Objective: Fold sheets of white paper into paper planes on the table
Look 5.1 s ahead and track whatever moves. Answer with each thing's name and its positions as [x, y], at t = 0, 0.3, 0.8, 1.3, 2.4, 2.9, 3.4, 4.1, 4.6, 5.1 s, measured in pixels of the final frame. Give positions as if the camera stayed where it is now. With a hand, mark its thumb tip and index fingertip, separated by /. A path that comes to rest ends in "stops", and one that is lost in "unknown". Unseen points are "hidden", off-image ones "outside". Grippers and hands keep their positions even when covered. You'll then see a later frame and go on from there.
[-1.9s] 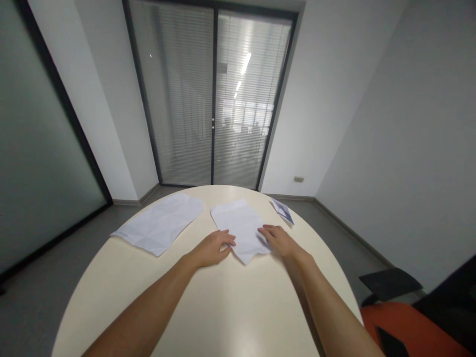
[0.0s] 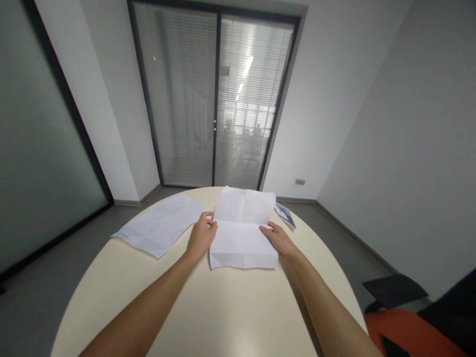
white paper sheet: [244, 226] [238, 248] [241, 269] [232, 246] [236, 231] [235, 231] [236, 229] [233, 225] stops
left hand: [215, 222]/[213, 214] [224, 238]/[226, 223] [235, 265]/[238, 243] [228, 244]/[228, 234] [229, 253]/[232, 236] [228, 250]/[230, 236] [227, 254]/[230, 239] [227, 254]/[230, 241] [225, 244]/[228, 243] [222, 243]/[221, 241]
right hand: [258, 226]/[258, 225] [252, 235]/[253, 232] [237, 242]/[235, 232] [239, 247]/[238, 233] [236, 258]/[235, 235] [242, 246]/[241, 233] [248, 246]/[246, 233] [246, 247]/[244, 234] [246, 249]/[243, 235] [255, 237]/[252, 238]

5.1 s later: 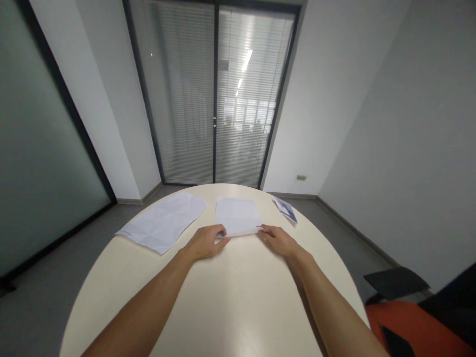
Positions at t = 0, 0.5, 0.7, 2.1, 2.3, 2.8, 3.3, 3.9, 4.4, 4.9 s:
white paper sheet: [238, 218] [240, 220] [241, 223] [240, 219] [239, 219] [237, 223] [237, 226] [240, 235] [244, 239] [242, 246]
left hand: [227, 239]/[226, 237] [220, 224]/[219, 224] [221, 223]/[219, 223] [216, 224]/[213, 213] [215, 224]/[213, 214] [214, 226]/[213, 216] [216, 229]/[217, 217] [234, 246]/[237, 240] [237, 252]/[239, 234] [238, 255]/[240, 238]
right hand: [260, 232]/[256, 233] [263, 228]/[263, 229] [262, 229]/[262, 226] [261, 226]/[265, 211] [261, 226]/[264, 211] [259, 226]/[258, 220] [258, 227]/[256, 224] [249, 229]/[246, 222] [252, 233]/[255, 222] [241, 238]/[241, 227]

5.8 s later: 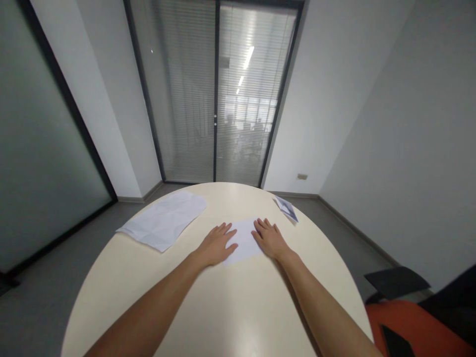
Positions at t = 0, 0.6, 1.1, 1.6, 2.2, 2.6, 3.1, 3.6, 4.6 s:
white paper sheet: [242, 240] [237, 226] [236, 228] [234, 232] [240, 258] [235, 248] [241, 249] [237, 246] [244, 228]
left hand: [236, 245]/[236, 231] [235, 242]/[236, 233] [235, 241]/[235, 233] [231, 239]/[232, 230] [240, 257]/[245, 248] [239, 251]/[247, 240] [242, 257]/[249, 248] [241, 255]/[243, 237] [228, 237]/[228, 229]
right hand: [252, 232]/[252, 222] [244, 243]/[243, 227] [243, 245]/[241, 229] [244, 241]/[240, 238] [247, 237]/[243, 228] [253, 233]/[251, 226] [252, 232]/[250, 228] [254, 235]/[256, 231] [265, 218]/[262, 219]

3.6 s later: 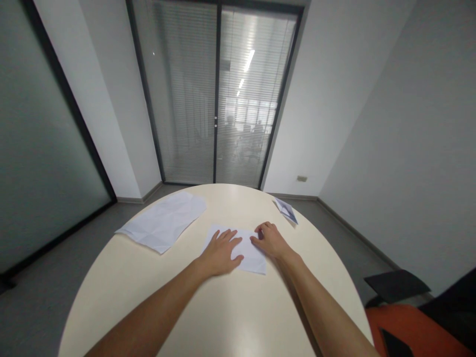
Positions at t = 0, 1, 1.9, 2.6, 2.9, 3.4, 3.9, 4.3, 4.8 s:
white paper sheet: [237, 249] [243, 231] [231, 233] [248, 253] [243, 249] [236, 237] stops
left hand: [241, 258]/[242, 239] [227, 239]/[228, 231] [214, 227]/[203, 206] [237, 253]/[241, 238] [239, 251]/[239, 237] [231, 242]/[230, 230] [221, 232]/[221, 220] [233, 242]/[231, 229] [218, 232]/[216, 223]
right hand: [253, 238]/[256, 234] [265, 221]/[262, 222] [233, 266]/[228, 252] [237, 243]/[234, 229] [244, 241]/[242, 228] [241, 246]/[238, 231] [245, 242]/[245, 228] [244, 242]/[244, 228] [243, 245]/[242, 230]

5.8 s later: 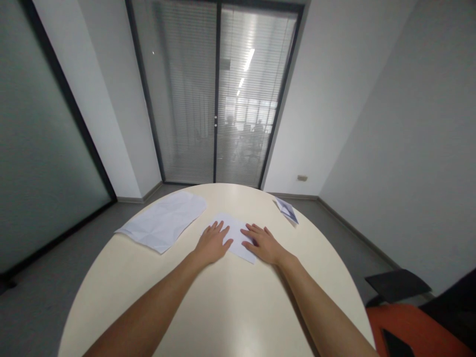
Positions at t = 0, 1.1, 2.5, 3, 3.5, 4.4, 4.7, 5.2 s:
white paper sheet: [235, 238] [234, 232] [234, 230] stops
left hand: [231, 240]/[229, 228] [234, 250]/[235, 242] [235, 246]/[237, 247] [235, 246]/[236, 247] [234, 246]/[235, 247] [231, 238]/[235, 233] [231, 237]/[236, 231] [232, 239]/[237, 240]
right hand: [244, 244]/[241, 231] [247, 244]/[243, 236] [249, 257]/[245, 242] [251, 258]/[247, 243] [253, 247]/[249, 248] [250, 233]/[247, 233] [251, 234]/[247, 220] [251, 236]/[243, 231]

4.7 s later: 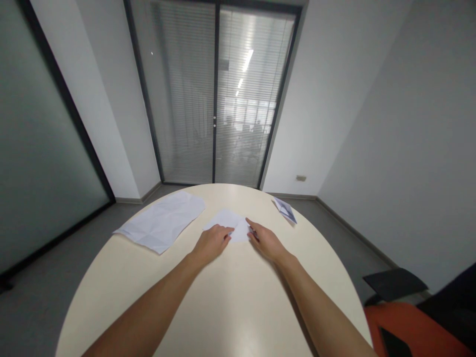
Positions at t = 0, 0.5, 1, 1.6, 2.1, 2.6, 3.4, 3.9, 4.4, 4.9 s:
white paper sheet: [233, 227] [233, 227] [234, 229] [233, 237] [232, 239] [229, 242] [231, 243] [232, 237] [235, 235] [236, 235]
left hand: [229, 237]/[234, 231] [231, 239]/[235, 240] [235, 243]/[238, 242] [236, 252]/[241, 249] [232, 250]/[241, 246] [230, 249]/[242, 247] [230, 247]/[241, 244] [234, 249]/[240, 246] [238, 269]/[243, 248] [238, 266]/[244, 248]
right hand: [250, 234]/[246, 220] [249, 235]/[241, 231] [237, 245]/[234, 231] [249, 239]/[244, 227] [241, 254]/[240, 230] [249, 239]/[245, 227] [248, 239]/[243, 231] [248, 239]/[242, 231] [253, 240]/[241, 231] [253, 240]/[242, 231]

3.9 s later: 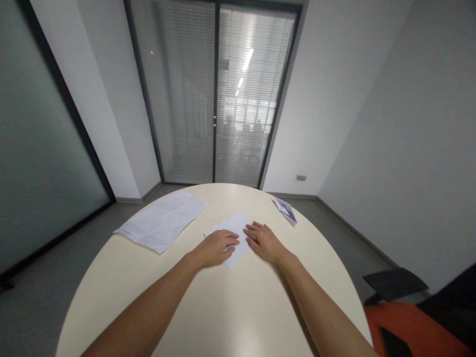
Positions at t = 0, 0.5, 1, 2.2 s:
left hand: [234, 249]/[240, 245] [238, 269]/[243, 248] [238, 265]/[244, 248] [237, 253]/[237, 248]

